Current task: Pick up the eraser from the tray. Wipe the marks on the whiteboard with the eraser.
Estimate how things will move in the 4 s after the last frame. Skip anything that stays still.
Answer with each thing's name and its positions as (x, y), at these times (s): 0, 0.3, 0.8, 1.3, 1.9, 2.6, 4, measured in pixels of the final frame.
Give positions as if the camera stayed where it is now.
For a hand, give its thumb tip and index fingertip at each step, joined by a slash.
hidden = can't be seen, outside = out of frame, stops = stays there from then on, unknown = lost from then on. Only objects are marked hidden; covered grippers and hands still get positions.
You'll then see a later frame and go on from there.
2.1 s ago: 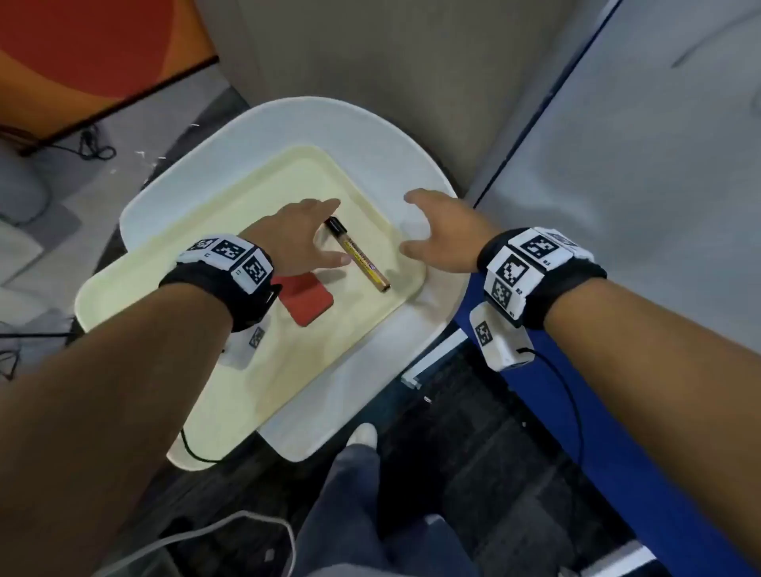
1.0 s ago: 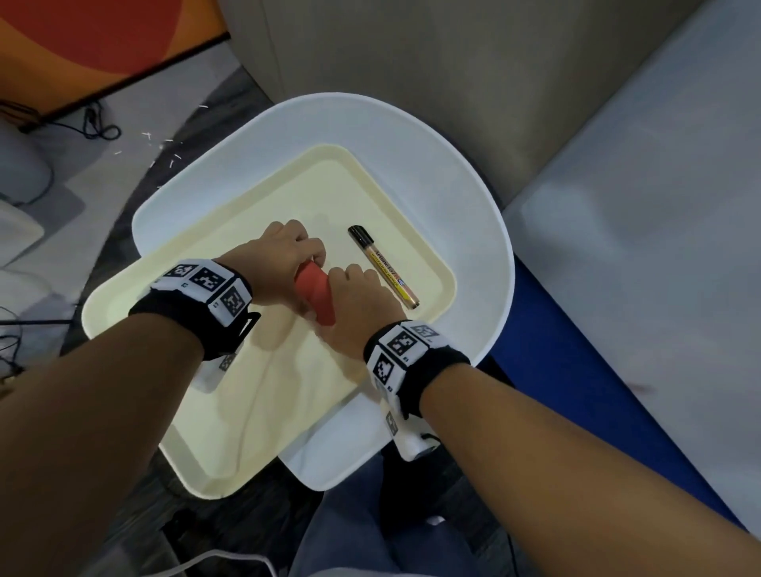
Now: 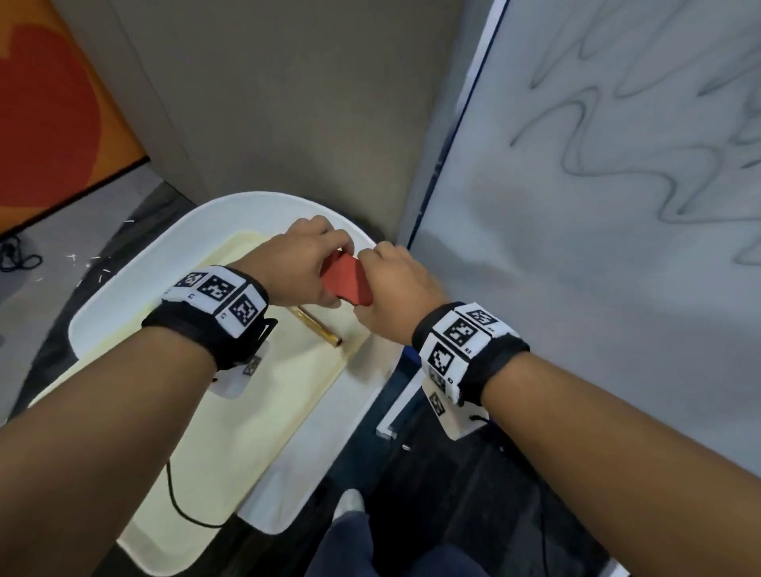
red whiteboard eraser: (346, 277) (430, 252) (642, 151) outside hidden hidden hidden
left hand: (340, 305)/(350, 255) (417, 283)/(428, 226) (599, 194)/(633, 106) outside unknown
right hand: (359, 300)/(362, 271) (435, 278)/(442, 243) (630, 195)/(650, 139) outside unknown

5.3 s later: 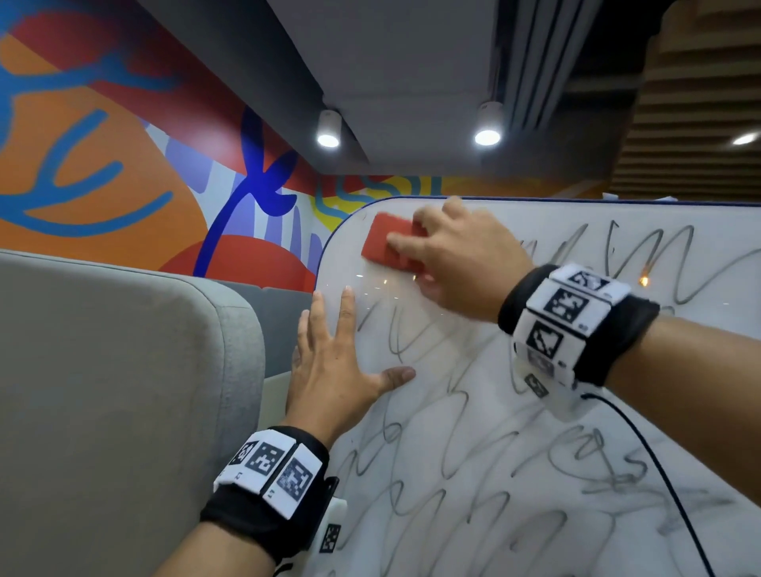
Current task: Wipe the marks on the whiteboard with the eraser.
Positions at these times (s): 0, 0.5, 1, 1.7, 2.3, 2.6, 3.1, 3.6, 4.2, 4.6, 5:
red whiteboard eraser: (401, 245) (399, 246) (393, 287) (396, 315) (380, 306) (381, 281) (410, 276) (428, 242) (439, 289) (452, 266) (461, 245)
left hand: (411, 366)/(343, 283) (406, 373)/(334, 291) (404, 382)/(314, 307) (395, 389)/(296, 326) (399, 387)/(322, 324) (397, 386)/(331, 319) (411, 375)/(352, 303) (416, 383)/(356, 304) (430, 370)/(366, 295) (428, 378)/(367, 297) (428, 392)/(368, 303)
right hand: (418, 268)/(396, 231) (416, 275)/(396, 236) (420, 323)/(396, 284) (431, 347)/(402, 309) (410, 329)/(384, 304) (411, 312)/(390, 278) (437, 309)/(414, 271) (449, 282)/(433, 238) (475, 334)/(460, 289) (480, 314)/(472, 268) (479, 290)/(475, 243)

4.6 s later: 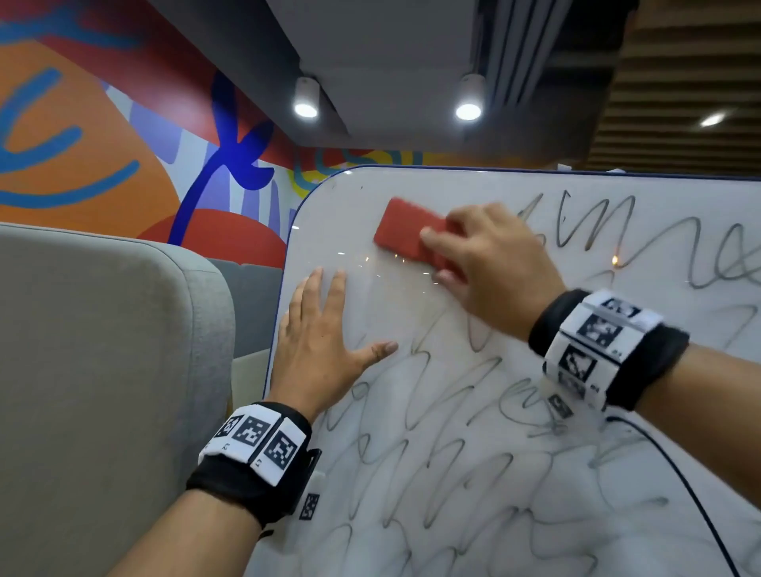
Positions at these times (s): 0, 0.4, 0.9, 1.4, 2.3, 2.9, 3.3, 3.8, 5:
red whiteboard eraser: (417, 234) (426, 214) (425, 237) (386, 295) (351, 295) (388, 327) (392, 341) (377, 328) (357, 335)
left hand: (393, 340)/(337, 265) (393, 353)/(337, 270) (399, 350)/(337, 272) (390, 327)/(372, 253) (351, 327)/(345, 280) (378, 356)/(382, 309) (381, 369)/(389, 326) (372, 358)/(372, 309) (355, 367)/(354, 320)
right hand: (442, 280)/(436, 236) (442, 257)/(439, 212) (452, 283)/(443, 235) (417, 328)/(399, 296) (451, 290)/(447, 227) (447, 313)/(442, 245) (449, 325)/(442, 254) stops

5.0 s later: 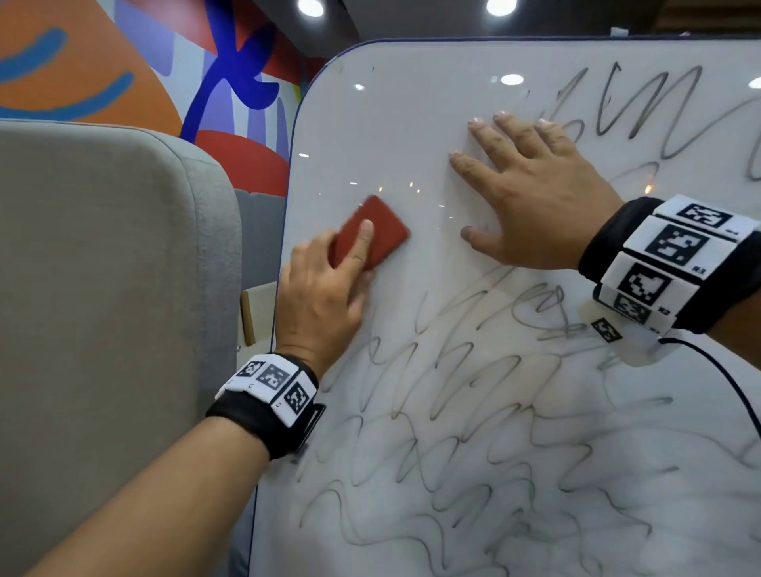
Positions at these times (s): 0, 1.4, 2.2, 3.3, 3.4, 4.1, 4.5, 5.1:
red whiteboard eraser: (367, 239) (334, 258) (348, 274) (311, 280) (349, 297) (358, 294) (353, 300) (360, 323)
left hand: (366, 272)/(364, 223) (338, 288)/(320, 240) (350, 305)/(327, 257) (329, 301)/(288, 276) (356, 325)/(319, 287) (357, 326)/(327, 282) (357, 329)/(323, 290) (361, 349)/(331, 308)
right hand: (464, 228)/(459, 147) (431, 264)/(412, 177) (419, 281)/(393, 200) (411, 271)/(383, 201) (412, 271)/(383, 203) (417, 284)/(387, 210) (422, 293)/(392, 220) (422, 294)/(393, 223)

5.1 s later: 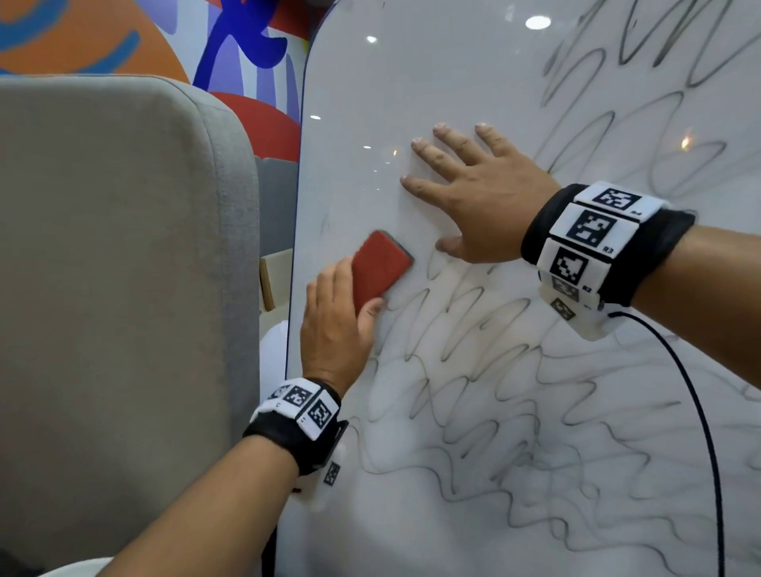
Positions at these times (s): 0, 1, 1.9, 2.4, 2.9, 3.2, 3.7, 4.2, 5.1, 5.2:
red whiteboard eraser: (373, 271) (321, 226) (365, 271) (373, 261) (383, 255) (387, 243) (401, 118) (423, 81) (404, 159) (398, 181)
left hand: (375, 295)/(345, 257) (338, 249)/(298, 225) (371, 297)/(337, 264) (375, 287)/(343, 250) (377, 284)/(357, 239) (383, 265)/(370, 217) (367, 258)/(344, 211) (362, 261)/(344, 215) (352, 275)/(338, 227) (353, 275)/(338, 228)
right hand: (434, 240)/(405, 169) (436, 240)/(406, 169) (435, 243)/(404, 171) (435, 244)/(406, 171) (429, 247)/(401, 169) (412, 268)/(370, 209) (430, 157)/(419, 116) (450, 131)/(446, 86) (431, 205)/(427, 165) (427, 227)/(428, 192)

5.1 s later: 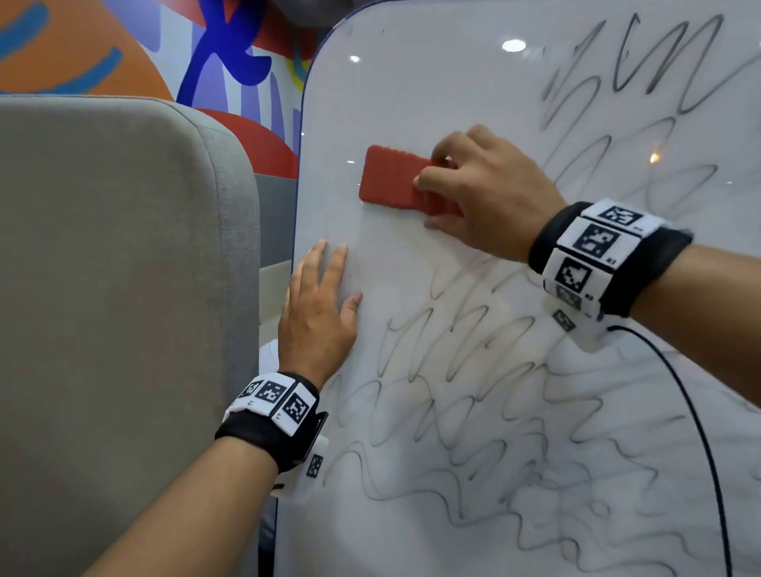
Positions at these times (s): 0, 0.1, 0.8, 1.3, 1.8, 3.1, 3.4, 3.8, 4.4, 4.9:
red whiteboard eraser: (407, 181) (401, 202) (384, 246) (383, 249) (377, 264) (352, 315) (352, 351) (350, 356) (361, 336) (349, 340)
left hand: (354, 295)/(338, 247) (354, 296)/(339, 248) (319, 334)/(327, 267) (368, 374)/(324, 288) (368, 376)/(320, 294) (365, 377)/(300, 306) (366, 383)/(305, 308) (363, 378)/(342, 322) (360, 367)/(338, 315) (357, 371)/(319, 324)
right hand: (434, 225)/(430, 187) (430, 247)/(431, 213) (422, 280)/(411, 249) (421, 283)/(408, 252) (412, 287)/(400, 266) (395, 327)/(384, 317) (394, 356)/(382, 349) (382, 369)/(378, 362) (405, 283)/(380, 217) (405, 295)/(382, 228)

